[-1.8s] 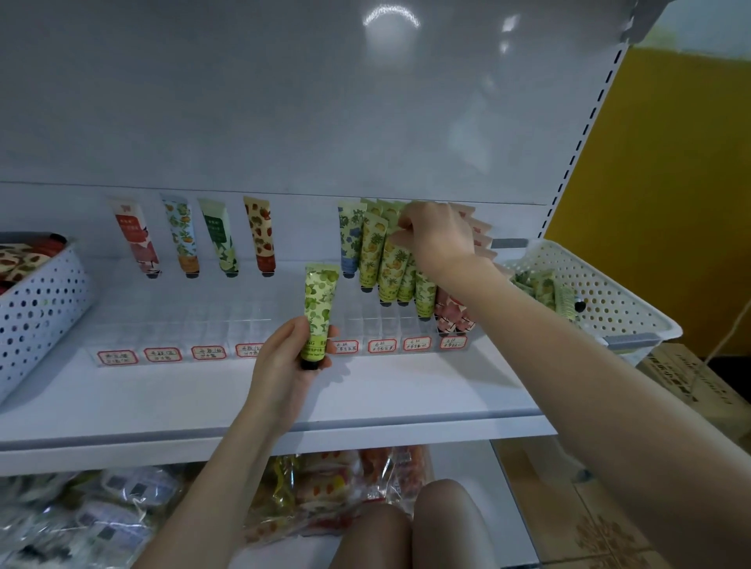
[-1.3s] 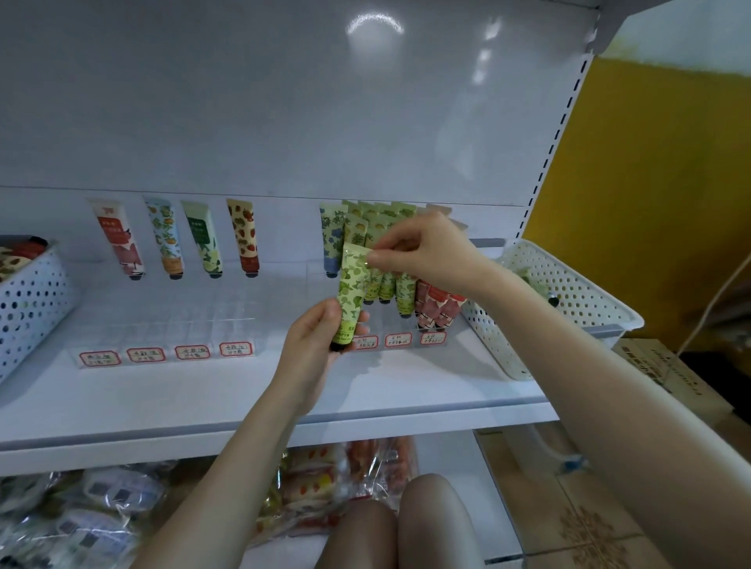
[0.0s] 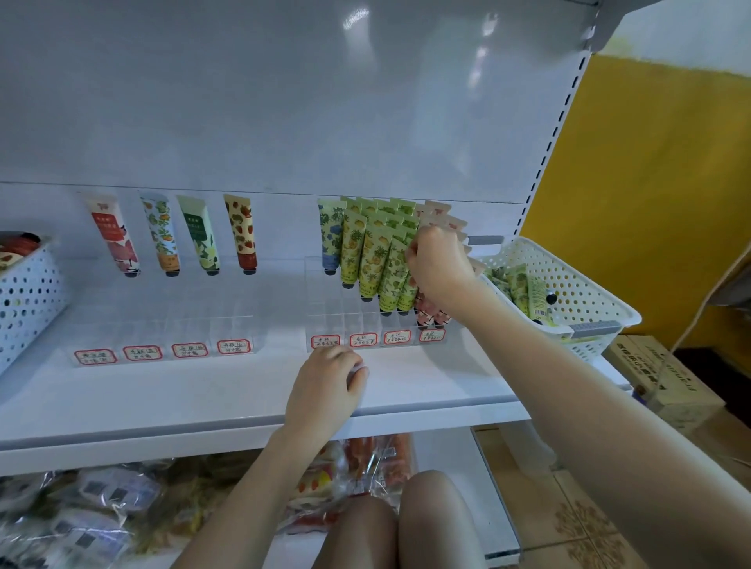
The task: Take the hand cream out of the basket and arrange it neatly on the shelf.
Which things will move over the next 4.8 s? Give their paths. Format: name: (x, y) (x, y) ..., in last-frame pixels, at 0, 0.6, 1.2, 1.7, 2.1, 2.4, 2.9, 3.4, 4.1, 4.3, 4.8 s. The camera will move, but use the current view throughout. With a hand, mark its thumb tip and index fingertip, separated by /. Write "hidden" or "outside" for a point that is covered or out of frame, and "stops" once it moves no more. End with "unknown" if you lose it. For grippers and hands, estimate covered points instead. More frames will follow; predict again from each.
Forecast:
yellow pineapple hand cream tube: hidden hidden hidden hidden hidden hidden hidden (554, 289) (594, 236) (574, 247) (407, 315)
yellow pineapple hand cream tube: hidden hidden hidden hidden hidden hidden hidden hidden (533, 225) (477, 265) (366, 349)
blueberry-print hand cream tube: hidden hidden hidden hidden hidden hidden hidden hidden (508, 227) (447, 266) (336, 356)
left hand: (358, 370)/(357, 374) (360, 365)/(359, 365) (364, 361)/(359, 369) (451, 335)/(442, 338) (550, 285)/(529, 287) (512, 290)/(505, 290) (510, 312)/(486, 286) (497, 286)/(487, 276) (549, 234)/(539, 239) (488, 281)/(487, 259) (399, 365)/(374, 343)
right hand: (425, 253)/(414, 260) (418, 250)/(412, 257) (410, 237)/(417, 249) (524, 207)/(522, 220) (591, 278)/(593, 289) (557, 289)/(566, 295) (533, 302)/(550, 301) (549, 293)/(555, 294) (590, 224)/(577, 222) (552, 234)/(544, 218) (397, 307)/(388, 289)

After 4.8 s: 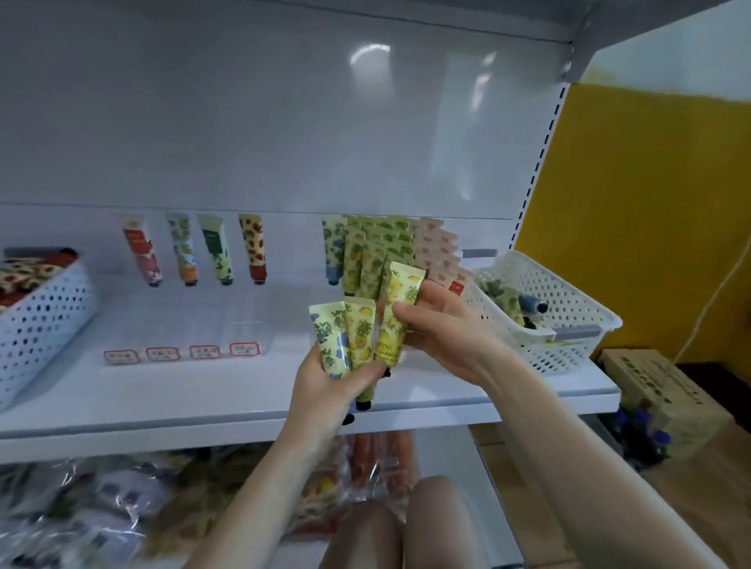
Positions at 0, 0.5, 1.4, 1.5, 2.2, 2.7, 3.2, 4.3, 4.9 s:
yellow pineapple hand cream tube: (397, 314) (350, 265) (339, 266) stops
yellow pineapple hand cream tube: (361, 346) (298, 336) (305, 333) (304, 333) (304, 332) (317, 323) (357, 332) (373, 283) (373, 283)
blueberry-print hand cream tube: (334, 352) (278, 345) (285, 339) (285, 340) (281, 338) (293, 335) (314, 335) (292, 346) (293, 347)
left hand: (391, 360)/(369, 341) (310, 338)/(300, 336) (312, 335)/(307, 335) (313, 334)/(309, 335) (313, 333)/(304, 331) (314, 328)/(317, 319) (345, 333)/(344, 315) (309, 331)/(311, 347) (310, 331)/(312, 346)
right hand: (389, 309)/(382, 293) (382, 238)/(389, 255) (371, 245)/(364, 256) (373, 247)/(367, 255) (364, 238)/(362, 244) (356, 233)/(353, 238) (363, 282)/(355, 271) (374, 256)/(385, 270) (372, 255)/(384, 263)

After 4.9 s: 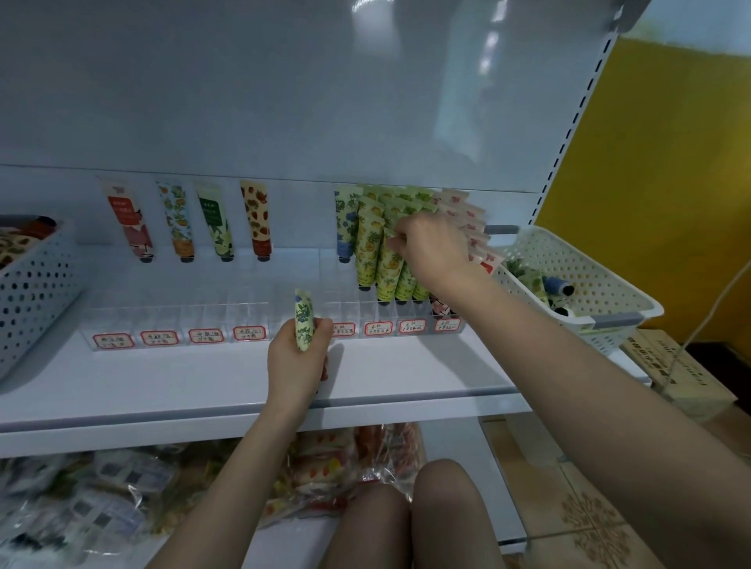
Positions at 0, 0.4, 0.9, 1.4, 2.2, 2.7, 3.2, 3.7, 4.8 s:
blueberry-print hand cream tube: (305, 332) (302, 328) (308, 327) (309, 325) (307, 324) (311, 321) (355, 313) (365, 277) (345, 231)
left hand: (323, 315)/(326, 331) (322, 313)/(325, 327) (327, 312)/(331, 326) (330, 310)/(332, 326) (327, 310)/(330, 325) (334, 307)/(335, 322) (384, 305)/(389, 312) (349, 317)/(350, 308) (337, 366)/(330, 362)
right hand: (392, 231)/(404, 240) (395, 234)/(402, 233) (407, 223)/(395, 228) (396, 227)/(397, 236) (398, 223)/(393, 228) (400, 221)/(397, 225) (357, 259)/(356, 262) (369, 241)/(378, 250) (322, 175)/(333, 178)

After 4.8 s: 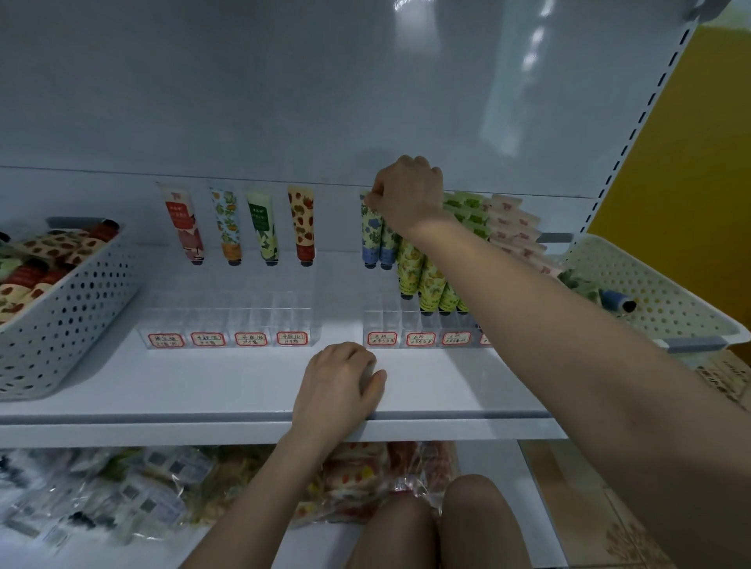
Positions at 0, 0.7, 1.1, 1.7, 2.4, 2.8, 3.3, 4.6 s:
left hand: (378, 376)/(371, 372) (378, 378)/(371, 370) (378, 376)/(371, 371) (378, 375)/(369, 376) (540, 332)/(515, 331) (624, 287)/(610, 295) (607, 321)/(563, 309) (603, 243)/(594, 243)
right hand: (368, 181)/(379, 184) (368, 186)/(378, 185) (373, 186)/(379, 194) (387, 172)/(393, 180) (624, 239)/(618, 243) (673, 318)/(691, 329) (637, 307)/(647, 306) (657, 270)/(676, 286)

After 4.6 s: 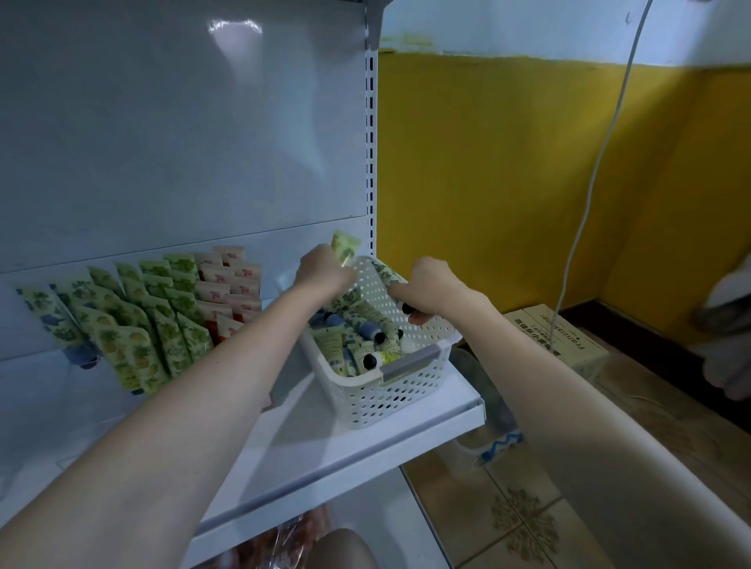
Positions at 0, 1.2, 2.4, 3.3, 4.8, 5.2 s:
blueberry-print hand cream tube: (393, 284) (163, 320) outside (17, 356) outside outside
yellow pineapple hand cream tube: (341, 255) (52, 313) outside outside outside outside
left hand: (350, 267)/(343, 269) (132, 279)/(97, 257) outside outside (14, 470)/outside (42, 458)/(11, 493)
right hand: (393, 285)/(407, 298) (219, 356)/(232, 322) (4, 292)/(9, 284) (68, 279)/(97, 290) outside/(10, 377) (81, 305)/(114, 316)

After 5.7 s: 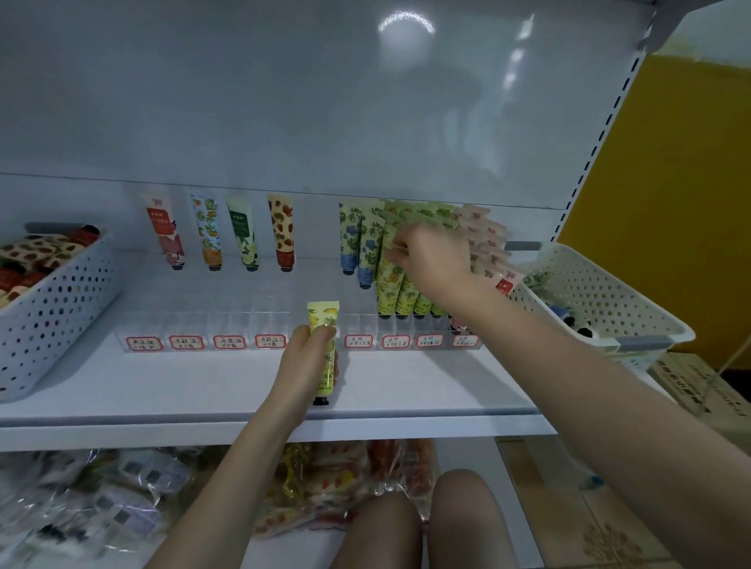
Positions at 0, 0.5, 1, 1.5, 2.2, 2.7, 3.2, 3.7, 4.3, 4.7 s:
yellow pineapple hand cream tube: (324, 350) (329, 345) (333, 347) (335, 346) (376, 327) (437, 290) (420, 290) (413, 291) stops
left hand: (326, 326)/(332, 332) (333, 323)/(338, 330) (336, 325)/(342, 331) (337, 324)/(343, 328) (389, 328)/(382, 317) (376, 365)/(363, 359) (372, 374)/(359, 378) stops
right hand: (390, 241)/(407, 259) (390, 239)/(397, 250) (392, 236)/(395, 231) (398, 233)/(398, 235) (390, 264)/(386, 265) (443, 254)/(459, 274) (420, 262)/(438, 273) (409, 263)/(429, 273) (414, 260)/(432, 272) (407, 267)/(423, 276)

